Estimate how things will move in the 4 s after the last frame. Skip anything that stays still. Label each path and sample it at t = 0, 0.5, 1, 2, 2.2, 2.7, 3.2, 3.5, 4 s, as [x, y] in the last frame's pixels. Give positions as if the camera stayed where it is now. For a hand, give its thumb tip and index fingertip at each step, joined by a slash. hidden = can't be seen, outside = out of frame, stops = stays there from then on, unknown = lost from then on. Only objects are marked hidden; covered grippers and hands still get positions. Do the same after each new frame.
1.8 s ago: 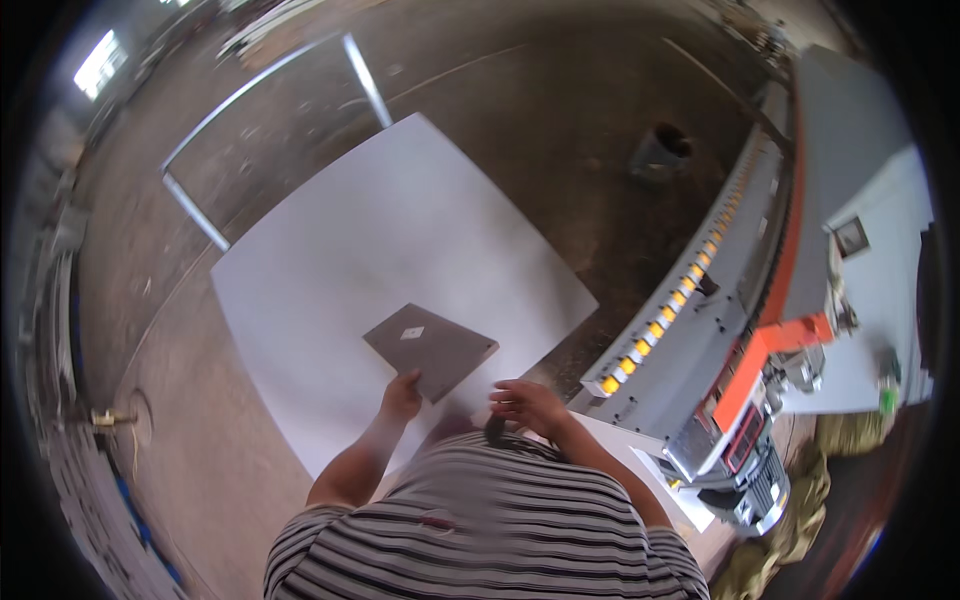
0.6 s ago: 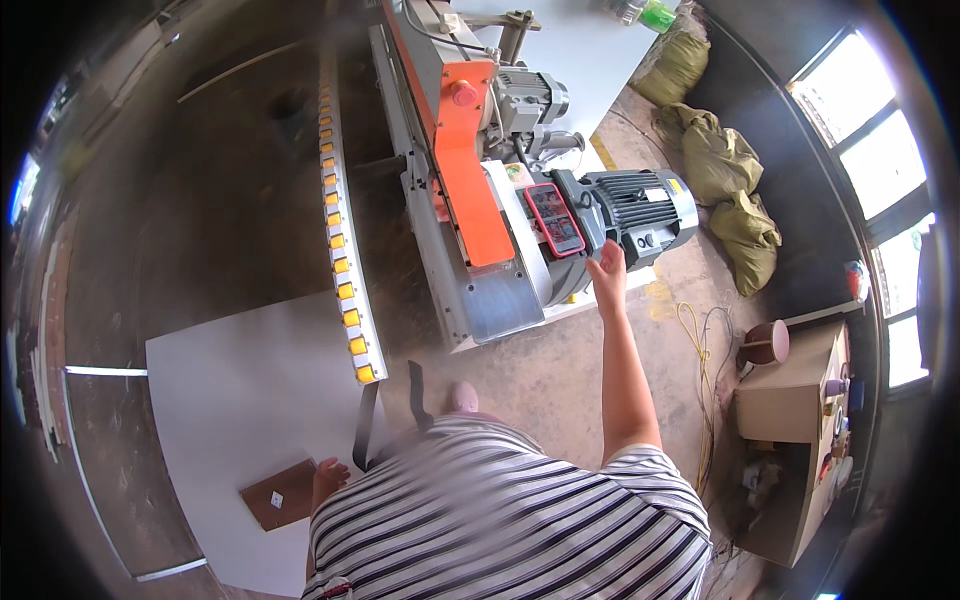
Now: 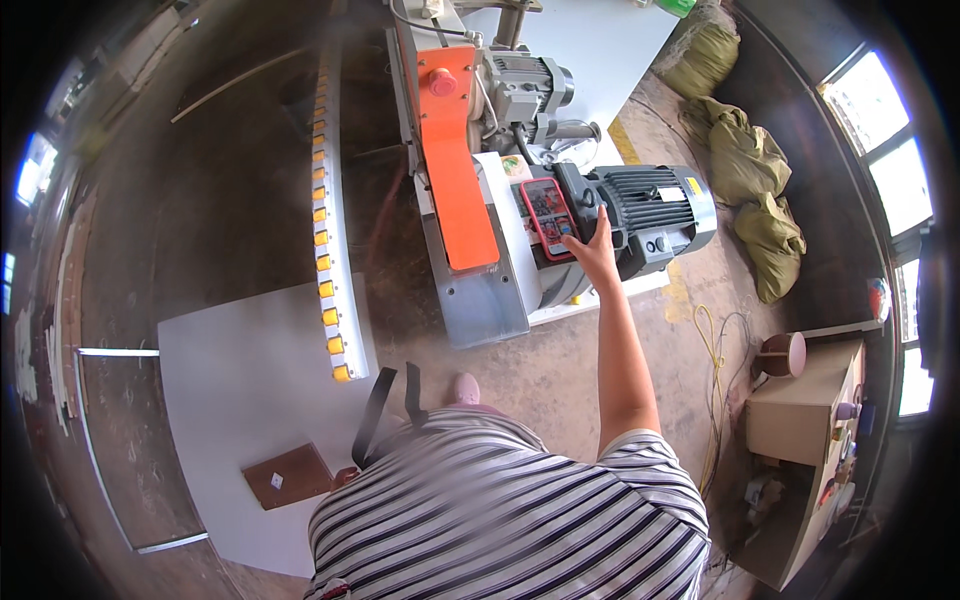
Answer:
long narrow brown wooden board: [270, 63] [270, 63] [270, 63] [270, 63] [270, 63] [289, 245] [321, 366] [306, 391] [264, 403]
left hand: [353, 470]/[351, 465] [349, 466]/[346, 463] [346, 477]/[346, 468] [229, 338]/[240, 332] [213, 281]/[232, 287] [232, 288]/[237, 283] [192, 402]/[203, 392] [167, 414]/[175, 400] [125, 433]/[129, 403]
right hand: [566, 239]/[604, 208] [570, 235]/[602, 206] [579, 231]/[602, 208] [441, 371]/[438, 381] [464, 375]/[459, 386] [505, 368]/[497, 375] [476, 370]/[472, 374] [467, 388]/[465, 395] [474, 377]/[477, 367]

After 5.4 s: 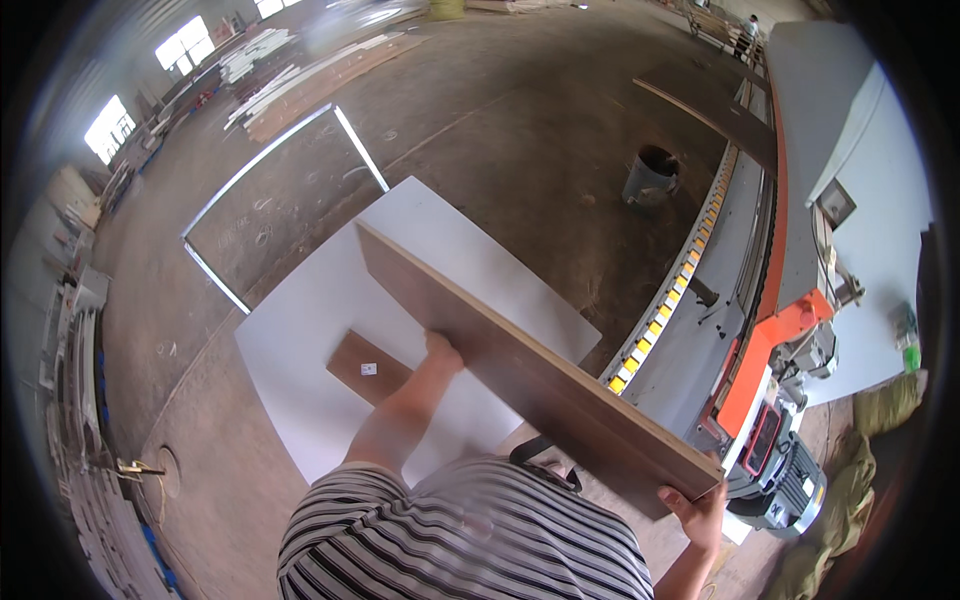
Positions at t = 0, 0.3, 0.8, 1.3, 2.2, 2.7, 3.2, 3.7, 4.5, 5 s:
small brown wooden panel with label: [374, 372] [374, 372] [374, 372] [374, 372] [393, 350] [429, 296] [418, 288] stops
long narrow brown wooden board: [518, 375] [526, 357] [488, 296] [485, 265] stops
large brown wooden panels with label: [717, 108] [717, 108] [717, 108] [717, 108] [717, 108] [717, 108] [717, 108] [717, 108] [631, 345] [558, 375]
left hand: [437, 319]/[455, 316] [452, 325]/[463, 328] [510, 341]/[518, 339] [516, 317]/[505, 327] [422, 388]/[396, 386] [447, 349]/[427, 329] [441, 431]/[437, 431] [502, 303]/[510, 310] unknown
right hand: [666, 492]/[682, 473] [655, 439]/[650, 409] [571, 361]/[568, 350] [545, 403]/[540, 401] [548, 494]/[547, 497] [559, 512]/[557, 514] [558, 505]/[553, 503] [662, 486]/[653, 486] [703, 488]/[684, 498] [718, 476]/[707, 476]

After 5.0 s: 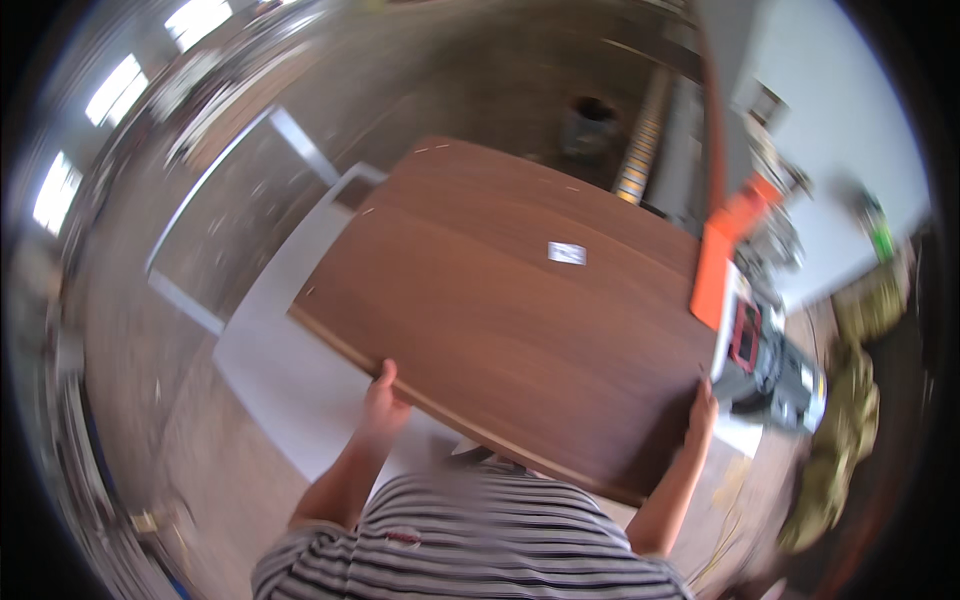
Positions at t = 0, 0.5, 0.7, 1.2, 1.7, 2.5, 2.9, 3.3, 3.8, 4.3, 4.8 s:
large brown wooden panels with label: [518, 307] [446, 350] [418, 372] [394, 346] [321, 384] [309, 378] stops
square brown wooden panel: [655, 51] [655, 51] [655, 51] [655, 51] [655, 51] [655, 51] [655, 51] [655, 51] [655, 51] [655, 51] [597, 244]
left hand: [387, 361]/[402, 354] [361, 434]/[377, 425] [344, 454]/[355, 439] [345, 431]/[360, 432] [343, 490]/[344, 489] [348, 474]/[347, 476] [391, 430]/[392, 438] [426, 397]/[429, 402] [465, 358]/[465, 364] [464, 310]/[469, 317] [495, 265]/[505, 274]
right hand: [705, 381]/[694, 386] [631, 333]/[645, 348] [586, 315]/[606, 326] [495, 315]/[509, 319] [404, 404]/[406, 407] [450, 414]/[451, 422] [525, 408]/[518, 419] [577, 436]/[570, 441] [615, 433]/[609, 436] [662, 407]/[654, 408] [702, 374]/[692, 387]

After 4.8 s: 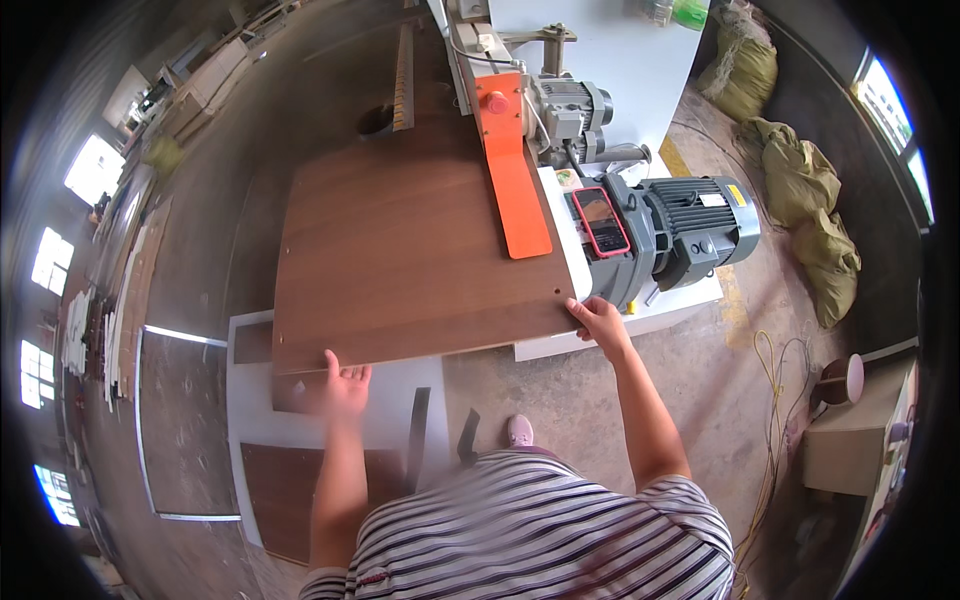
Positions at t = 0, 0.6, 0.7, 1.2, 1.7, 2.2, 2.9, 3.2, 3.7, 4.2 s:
square brown wooden panel: [413, 255] [395, 334] [384, 358] [364, 385] [364, 395] [323, 421] [312, 416] [291, 390] stops
left hand: [328, 355]/[346, 350] [350, 432]/[354, 422] [345, 455]/[348, 444] [351, 473]/[353, 467] [368, 471]/[371, 464] [355, 477]/[362, 468] [340, 490]/[354, 492] [294, 457]/[312, 460] [342, 468]/[336, 474] [386, 491]/[390, 491]
right hand: [575, 301]/[579, 317] [587, 339]/[583, 336] [579, 358]/[575, 350] [467, 383]/[471, 358] [423, 396]/[423, 375] [402, 441]/[403, 426] [357, 363]/[353, 357] [328, 328]/[326, 323] [376, 390]/[378, 389] [454, 441]/[456, 440]

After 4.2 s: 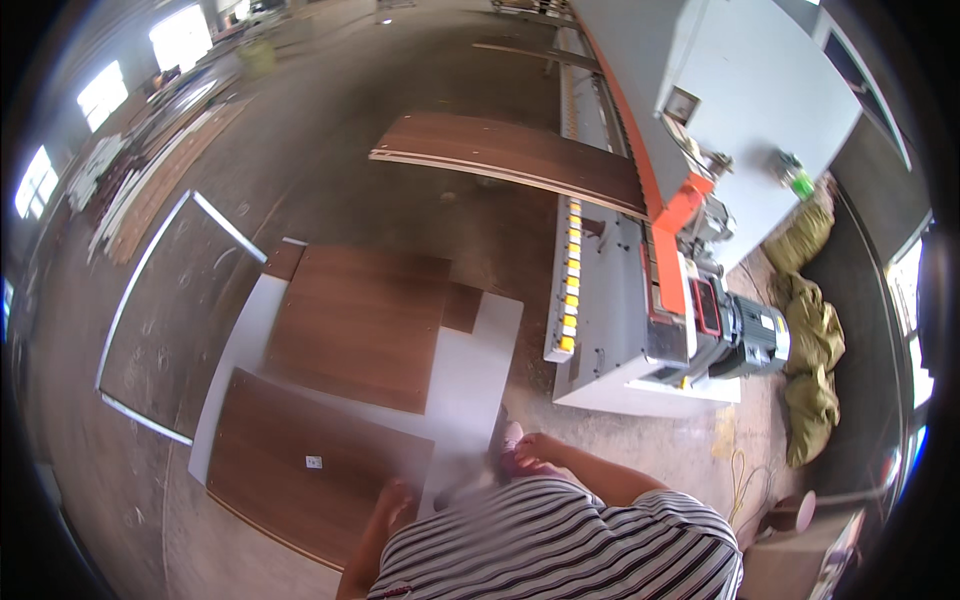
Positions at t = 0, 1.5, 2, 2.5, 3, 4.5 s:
oblong grooved brown wooden panels: [507, 156] [557, 302] [538, 371] [452, 441] [347, 448] [266, 427]
left hand: [406, 484]/[407, 484] [441, 329]/[442, 324] [391, 438]/[393, 437] [391, 489]/[398, 477] [374, 494]/[374, 490] [412, 429]/[411, 432]
right hand: [517, 451]/[515, 451] [684, 382]/[669, 387] [657, 378]/[645, 384] [594, 375]/[603, 383] [472, 448]/[472, 454] [576, 444]/[572, 448]

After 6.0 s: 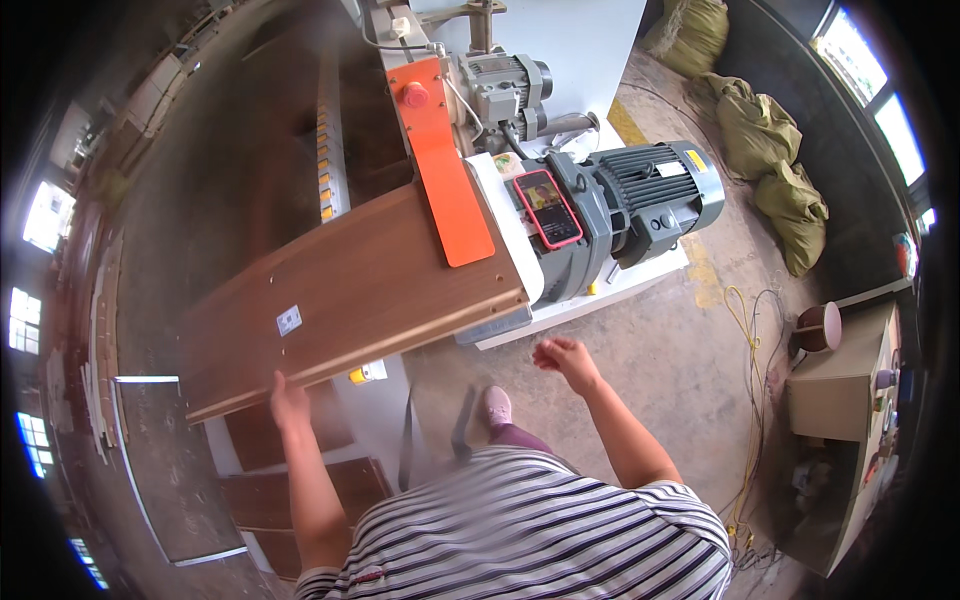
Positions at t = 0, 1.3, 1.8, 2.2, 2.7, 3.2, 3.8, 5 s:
oblong grooved brown panels with label: [353, 297] [326, 522] [302, 563] [322, 590] stops
left hand: [276, 372]/[281, 366] [378, 543]/[374, 535] [342, 575]/[341, 567] [389, 597]/[389, 599] [403, 573]/[409, 573] [387, 520]/[392, 518] [364, 507]/[364, 517] [354, 483]/[357, 481]
right hand: [547, 342]/[539, 350] [328, 430]/[331, 416] [306, 497]/[315, 490] [372, 558]/[381, 556] [387, 499]/[395, 496] [430, 441]/[434, 441] [501, 417]/[504, 415] [500, 406]/[510, 407]

